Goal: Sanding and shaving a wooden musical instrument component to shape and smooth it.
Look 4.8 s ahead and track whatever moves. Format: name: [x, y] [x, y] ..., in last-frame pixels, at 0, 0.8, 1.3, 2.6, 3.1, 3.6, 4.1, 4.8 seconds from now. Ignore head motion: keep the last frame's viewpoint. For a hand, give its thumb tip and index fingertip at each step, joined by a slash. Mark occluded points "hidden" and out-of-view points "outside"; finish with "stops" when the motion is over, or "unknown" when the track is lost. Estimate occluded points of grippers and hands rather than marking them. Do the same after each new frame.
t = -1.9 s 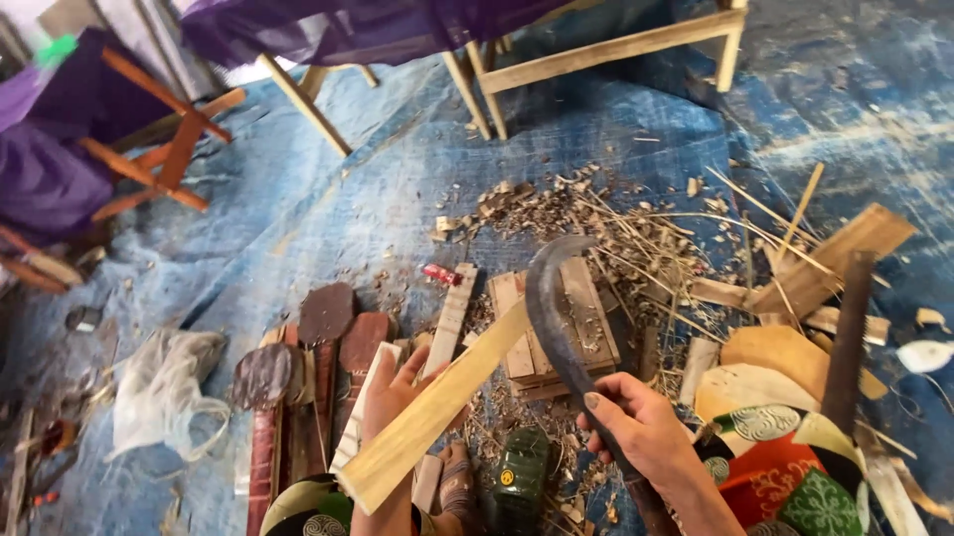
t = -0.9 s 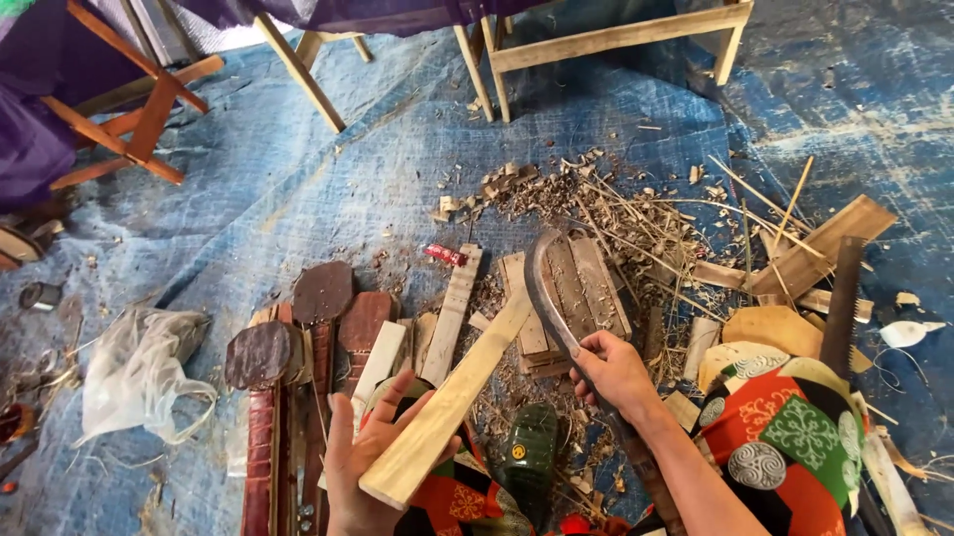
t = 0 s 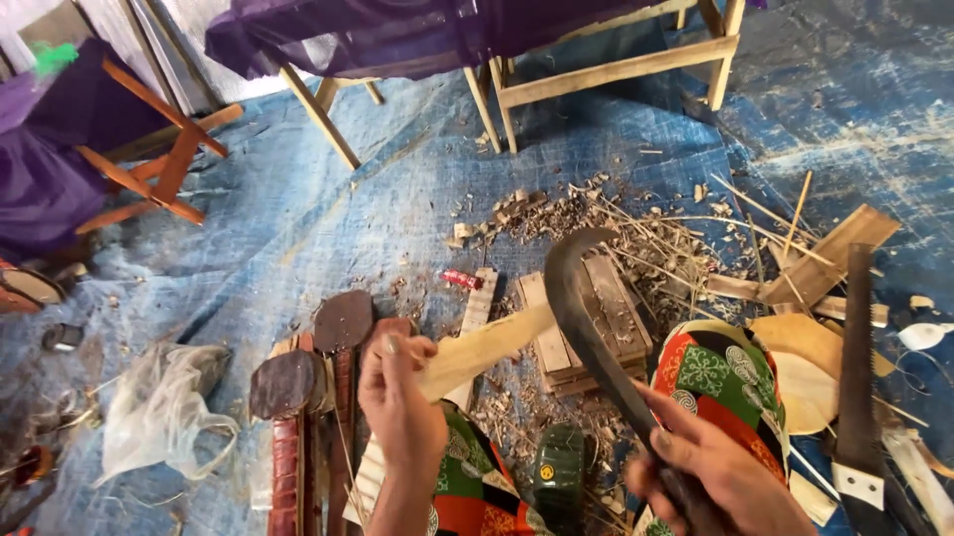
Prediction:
pale tapered wooden slat: [477, 350] [520, 317] [531, 308] [529, 321] [530, 321] [529, 316] [532, 316] [517, 319]
curved dark billhook knife: [608, 375] [548, 365] [556, 358] [546, 365] [542, 365] [532, 359] [505, 360] [550, 367]
left hand: [394, 343]/[420, 364] [416, 263]/[437, 275] [413, 256]/[433, 279] [430, 270]/[441, 297] [443, 269]/[450, 296] [433, 268]/[445, 287] [433, 277]/[450, 300] [419, 276]/[436, 300]
right hand: [656, 431]/[623, 390] [575, 439]/[583, 435] [568, 419]/[578, 416] [561, 425]/[572, 426] [560, 436]/[565, 432] [556, 428]/[564, 433] [554, 456]/[549, 450] [566, 423]/[573, 424]

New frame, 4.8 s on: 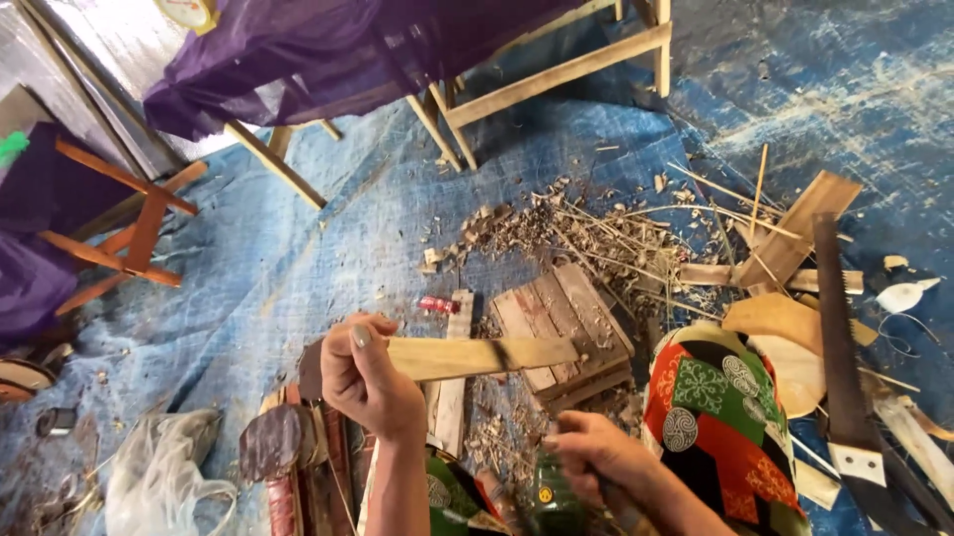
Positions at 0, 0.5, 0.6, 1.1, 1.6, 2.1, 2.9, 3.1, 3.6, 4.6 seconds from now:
pale tapered wooden slat: [467, 357] [474, 357] [473, 359] [474, 364] [471, 360] [473, 361] [496, 346] [498, 349] [484, 342] [473, 351]
curved dark billhook knife: [526, 390] [499, 390] [485, 394] [476, 408] [496, 401] [510, 392] [501, 388] [512, 383] [534, 368] [549, 386]
left hand: [358, 329]/[382, 349] [370, 325]/[388, 348] [377, 324]/[395, 347] [382, 330]/[403, 342] [384, 322]/[397, 348] [412, 321]/[420, 349] [380, 328]/[386, 310] [391, 307]/[403, 285] [380, 306]/[386, 278] [378, 334]/[385, 306]
right hand: [546, 448]/[555, 447] [529, 465]/[540, 463] [534, 489]/[535, 474] [534, 508]/[531, 491] [543, 482]/[540, 474] [549, 485]/[548, 468] [555, 488]/[552, 480] [554, 479]/[557, 473] [564, 451]/[567, 445] [566, 452]/[573, 447]

